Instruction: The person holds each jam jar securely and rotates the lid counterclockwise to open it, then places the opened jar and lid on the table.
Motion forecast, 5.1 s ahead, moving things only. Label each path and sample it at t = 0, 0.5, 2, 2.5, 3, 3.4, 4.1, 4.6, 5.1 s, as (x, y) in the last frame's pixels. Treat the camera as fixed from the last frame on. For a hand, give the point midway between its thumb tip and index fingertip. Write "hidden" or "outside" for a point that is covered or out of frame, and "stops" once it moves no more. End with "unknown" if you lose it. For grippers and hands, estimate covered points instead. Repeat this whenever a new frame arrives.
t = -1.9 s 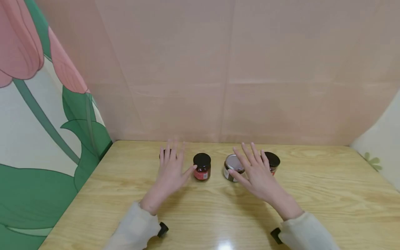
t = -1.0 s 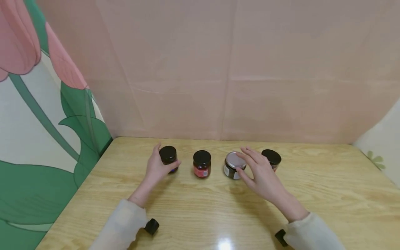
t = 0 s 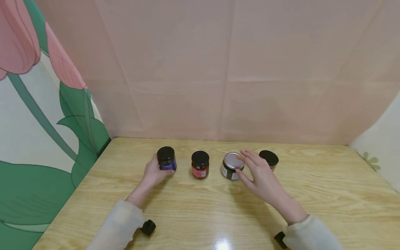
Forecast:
glass jam jar with blue label: (167, 160) (167, 161) (191, 169) (203, 175) (208, 178) (209, 179) stops
black lid of the blue-label jar: (166, 153) (167, 154) (198, 159) (212, 167) (218, 170) stops
left hand: (174, 164) (175, 165) (200, 172) (211, 178) (216, 181) (218, 182) stops
right hand: (244, 165) (244, 165) (234, 170) (227, 170) (227, 173) (227, 174) (226, 168) (228, 174) (225, 173)

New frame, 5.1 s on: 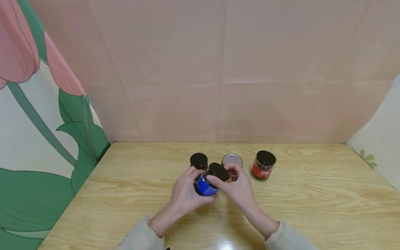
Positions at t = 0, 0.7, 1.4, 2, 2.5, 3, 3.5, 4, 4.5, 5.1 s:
glass jam jar with blue label: (210, 181) (208, 181) (207, 183) (206, 182) (202, 182) (193, 178) (186, 173) (180, 167) (176, 163) (174, 163)
black lid of the blue-label jar: (218, 172) (215, 170) (217, 172) (215, 172) (217, 168) (215, 166) (217, 166) (212, 173) (199, 187) (188, 193)
left hand: (219, 185) (217, 184) (216, 185) (216, 186) (212, 186) (203, 182) (196, 177) (189, 170) (186, 166) (183, 165)
right hand: (223, 174) (221, 171) (225, 176) (221, 173) (225, 169) (227, 166) (229, 164) (223, 170) (211, 184) (201, 190)

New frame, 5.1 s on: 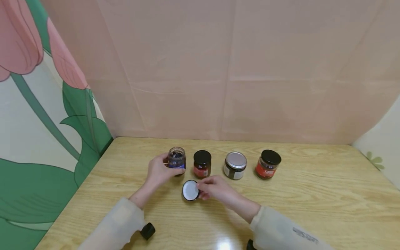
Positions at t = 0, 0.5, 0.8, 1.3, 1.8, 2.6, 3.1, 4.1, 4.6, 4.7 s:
black lid of the blue-label jar: (191, 190) (183, 190) (181, 191) (180, 190) (177, 190) stops
left hand: (186, 162) (185, 163) (186, 163) (185, 162) (185, 162) (183, 157) (188, 156) (205, 158) (209, 159) (209, 160)
right hand: (203, 187) (197, 187) (194, 188) (193, 188) (192, 189) (196, 188) (210, 183) (229, 181) stops

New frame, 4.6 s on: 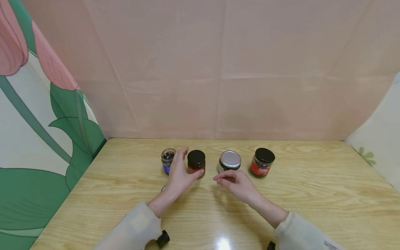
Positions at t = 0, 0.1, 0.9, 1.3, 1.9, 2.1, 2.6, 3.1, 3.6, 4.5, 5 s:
glass jam jar with pink label: (196, 166) (196, 166) (196, 166) (196, 166) (199, 167) (200, 167) (202, 172) (203, 175) stops
black lid of the pink-label jar: (196, 156) (196, 156) (196, 157) (196, 157) (200, 158) (203, 158) (208, 164) (212, 167) (214, 168) (214, 172) (212, 167)
left hand: (203, 159) (203, 160) (204, 168) (205, 169) (208, 169) (208, 169) (209, 175) (211, 179) (213, 180) stops
right hand: (224, 181) (224, 181) (225, 180) (226, 178) (228, 175) (229, 173) (227, 168) (220, 168) (218, 168) (219, 172) (217, 168)

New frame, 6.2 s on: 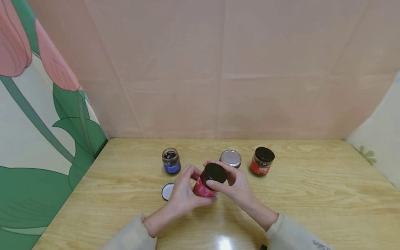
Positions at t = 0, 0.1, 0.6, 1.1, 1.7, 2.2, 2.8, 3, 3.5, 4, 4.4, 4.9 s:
glass jam jar with pink label: (208, 183) (208, 184) (208, 183) (206, 181) (205, 179) (199, 174) (198, 171) (197, 168) (195, 165) (197, 164) stops
black lid of the pink-label jar: (215, 173) (215, 173) (216, 171) (216, 168) (219, 163) (221, 166) (222, 170) (220, 172) (216, 180) (211, 188) (207, 191) (202, 192)
left hand: (217, 189) (217, 189) (217, 189) (216, 187) (214, 183) (209, 178) (207, 174) (206, 171) (205, 167) stops
right hand: (216, 172) (216, 172) (218, 169) (220, 166) (228, 162) (230, 161) (231, 165) (231, 168) (227, 174) (222, 183) (220, 186) (215, 187)

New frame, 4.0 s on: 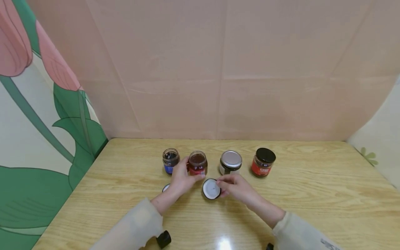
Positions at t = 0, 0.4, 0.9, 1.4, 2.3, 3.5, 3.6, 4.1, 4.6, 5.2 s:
black lid of the pink-label jar: (211, 189) (208, 192) (203, 193) (200, 192) (203, 195) stops
left hand: (207, 167) (207, 166) (207, 167) (206, 165) (206, 157) (223, 153) (224, 153) (232, 155) (235, 162) (238, 165)
right hand: (223, 184) (220, 187) (215, 188) (214, 186) (215, 184) (245, 174) (247, 174) (250, 173) stops

